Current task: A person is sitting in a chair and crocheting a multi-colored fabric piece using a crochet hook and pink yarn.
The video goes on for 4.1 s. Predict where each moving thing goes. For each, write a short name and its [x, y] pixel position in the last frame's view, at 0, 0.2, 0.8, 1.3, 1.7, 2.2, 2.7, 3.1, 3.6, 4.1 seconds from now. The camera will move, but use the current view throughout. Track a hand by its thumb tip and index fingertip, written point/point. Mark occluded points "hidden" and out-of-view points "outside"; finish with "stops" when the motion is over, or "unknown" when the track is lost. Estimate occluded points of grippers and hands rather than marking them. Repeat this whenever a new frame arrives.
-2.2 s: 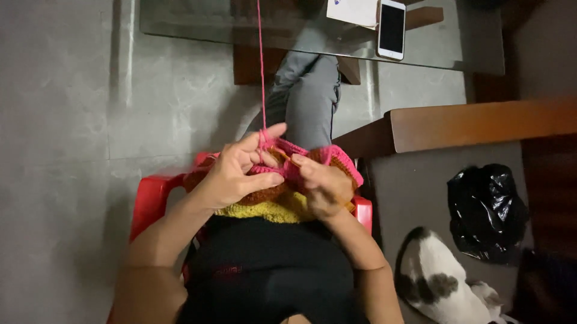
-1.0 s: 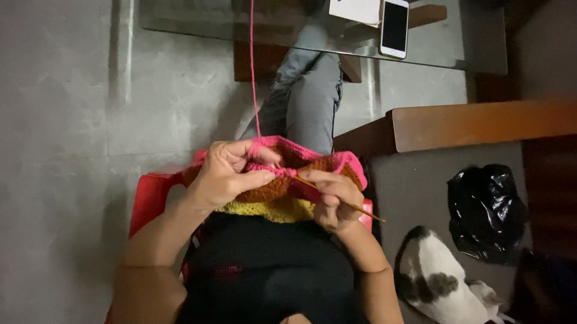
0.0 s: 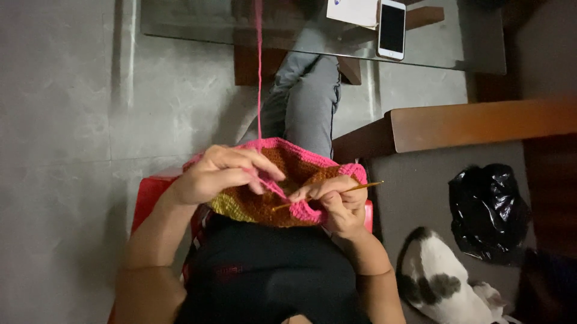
orange crochet hook: [328, 194] [314, 189] [332, 193] [292, 170] [321, 197] [329, 196] [322, 194] [329, 200] [321, 177] [332, 180]
left hand: [263, 175]/[260, 183] [286, 201]/[269, 121] [280, 183]/[279, 132] [291, 193]/[280, 134] [280, 191]/[282, 135] [282, 192]/[288, 143] [287, 192]/[288, 141] [269, 189]/[285, 151] [289, 196]/[289, 141] [281, 193]/[290, 139]
right hand: [322, 194]/[309, 197] [316, 198]/[306, 190] [331, 195]/[313, 184] [290, 190]/[291, 185] [318, 204]/[305, 186] [328, 200]/[314, 193] [316, 197]/[303, 188] [326, 205]/[311, 202] [320, 175]/[306, 173] [334, 178]/[320, 177]

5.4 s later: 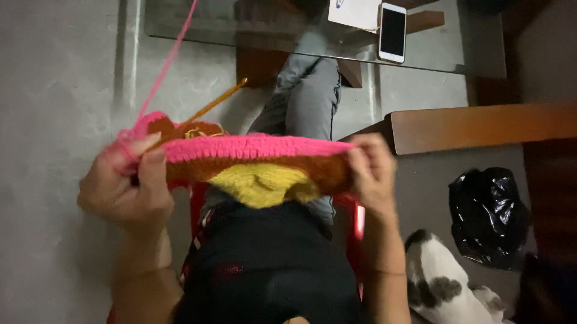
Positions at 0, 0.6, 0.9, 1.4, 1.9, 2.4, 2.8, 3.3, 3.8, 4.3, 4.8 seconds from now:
orange crochet hook: [198, 114] [317, 161] [322, 159] [329, 164] [324, 172] [312, 192] [318, 188] [299, 173] [336, 193] [321, 187] [328, 197]
pink, brown and yellow crocheted piece: [254, 167] [290, 186] stops
pink yarn strand: [166, 67] [263, 77] [250, 75] stops
left hand: [156, 139]/[159, 135] [293, 163]/[295, 161] [295, 172]/[284, 118] [287, 184]/[283, 130] [284, 182]/[285, 137] [286, 180]/[287, 142] [289, 184]/[290, 146] [290, 183]/[292, 142] [289, 184]/[287, 137] [291, 178]/[259, 114] [285, 178]/[263, 112]
right hand: [353, 150]/[349, 149] [302, 162]/[291, 146] [315, 159]/[308, 154] [319, 159]/[309, 154] [328, 169]/[316, 173] [300, 198]/[297, 181] [310, 193]/[303, 182] [300, 189]/[296, 177] [329, 192]/[317, 188] [296, 181]/[294, 173] [323, 195]/[314, 185]

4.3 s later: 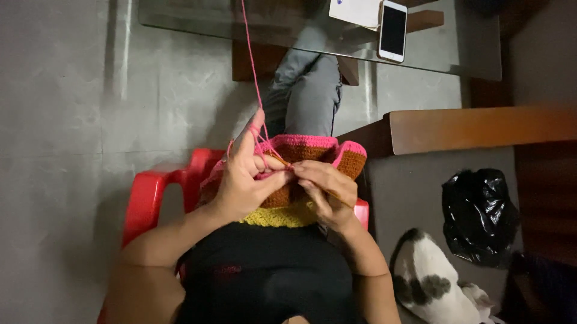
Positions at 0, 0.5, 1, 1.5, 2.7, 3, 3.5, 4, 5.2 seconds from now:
orange crochet hook: [320, 186] [327, 196] [317, 200] [332, 209] [342, 197] [335, 191] [342, 178] [342, 179] [330, 166]
left hand: [290, 176]/[258, 111] [284, 176]/[262, 108] [286, 182]/[269, 114] [283, 184]/[275, 119] [286, 187]/[277, 120] [289, 197]/[288, 129] [285, 188]/[289, 131] [284, 185]/[285, 131] [286, 199]/[286, 128]
right hand: [295, 180]/[294, 172] [323, 195]/[313, 183] [308, 209]/[305, 195] [325, 209]/[310, 199] [345, 198]/[331, 195] [343, 192]/[331, 190] [347, 172]/[337, 176] [349, 175]/[337, 177] [333, 157]/[316, 163]

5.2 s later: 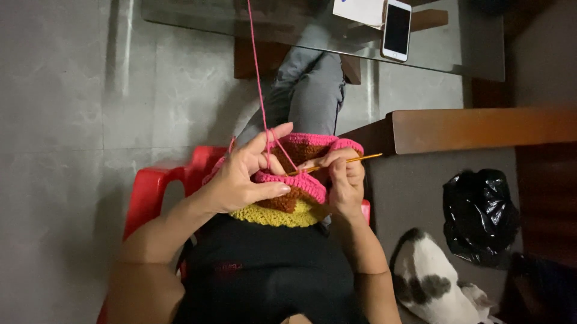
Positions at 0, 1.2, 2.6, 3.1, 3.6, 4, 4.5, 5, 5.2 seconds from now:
orange crochet hook: [334, 165] [319, 199] [322, 185] [339, 185] [343, 181] [334, 188] [320, 186] [350, 195] [352, 195]
pink yarn strand: [258, 72] [256, 70] [259, 72] [261, 72] [250, 72] [272, 74] [290, 78] [272, 82] [281, 83]
left hand: [289, 197]/[290, 126] [289, 181]/[289, 132] [288, 177]/[292, 139] [290, 189]/[299, 152] [279, 163]/[279, 169] [302, 207]/[294, 126] [316, 190]/[293, 124] [304, 187]/[300, 126] [309, 195]/[307, 129]
right hand: [337, 156]/[319, 162] [311, 210]/[303, 192] [321, 190]/[310, 174] [338, 180]/[323, 181] [342, 174]/[328, 181] [339, 186]/[326, 182] [313, 194]/[312, 186] [351, 194]/[354, 195] [357, 195]/[342, 185]

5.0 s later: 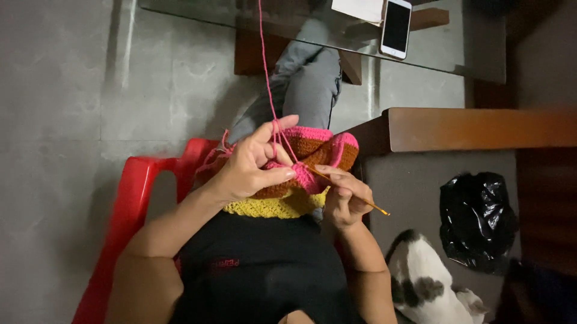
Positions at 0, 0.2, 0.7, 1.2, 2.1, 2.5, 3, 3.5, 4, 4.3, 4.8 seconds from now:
orange crochet hook: [343, 189] [345, 189] [347, 185] [335, 179] [339, 174] [329, 187] [314, 190] [340, 181] [330, 182] [317, 185] [307, 178]
left hand: [295, 178]/[294, 117] [301, 187]/[301, 120] [293, 180]/[304, 126] [302, 182]/[300, 124] [287, 181]/[292, 132] [286, 174]/[292, 130] [290, 180]/[293, 138] [291, 180]/[294, 150] [290, 183]/[285, 121] [294, 179]/[275, 115] [295, 182]/[288, 123]
right hand: [344, 188]/[347, 188] [350, 189]/[335, 179] [357, 185]/[338, 183] [335, 178]/[324, 173] [341, 168]/[326, 171] [325, 184]/[319, 181] [308, 205]/[304, 184] [340, 181]/[327, 178] [329, 178]/[319, 176] [307, 183]/[304, 176] [312, 189]/[300, 175]

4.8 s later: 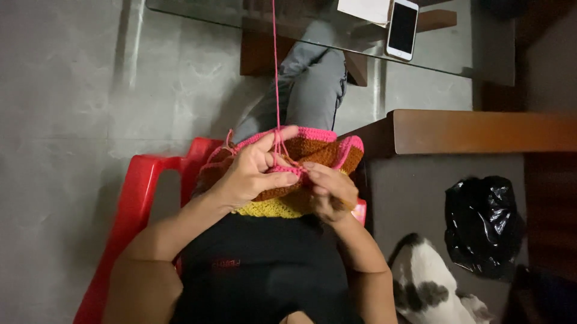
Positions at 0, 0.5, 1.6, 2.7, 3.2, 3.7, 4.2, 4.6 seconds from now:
orange crochet hook: [311, 177] [346, 190] [344, 175] [346, 181] [346, 170] [334, 174] [331, 177] [342, 171]
left hand: [299, 182]/[293, 122] [292, 172]/[296, 134] [300, 197]/[303, 135] [292, 192]/[308, 154] [306, 188]/[310, 136] [307, 187]/[301, 126] [296, 182]/[297, 125] [292, 179]/[297, 130]
right hand: [316, 189]/[304, 175] [356, 191]/[336, 185] [354, 172]/[338, 171] [346, 175]/[333, 179] [354, 166]/[339, 172] [337, 172]/[327, 169] [331, 176]/[318, 170] [343, 167]/[328, 169]

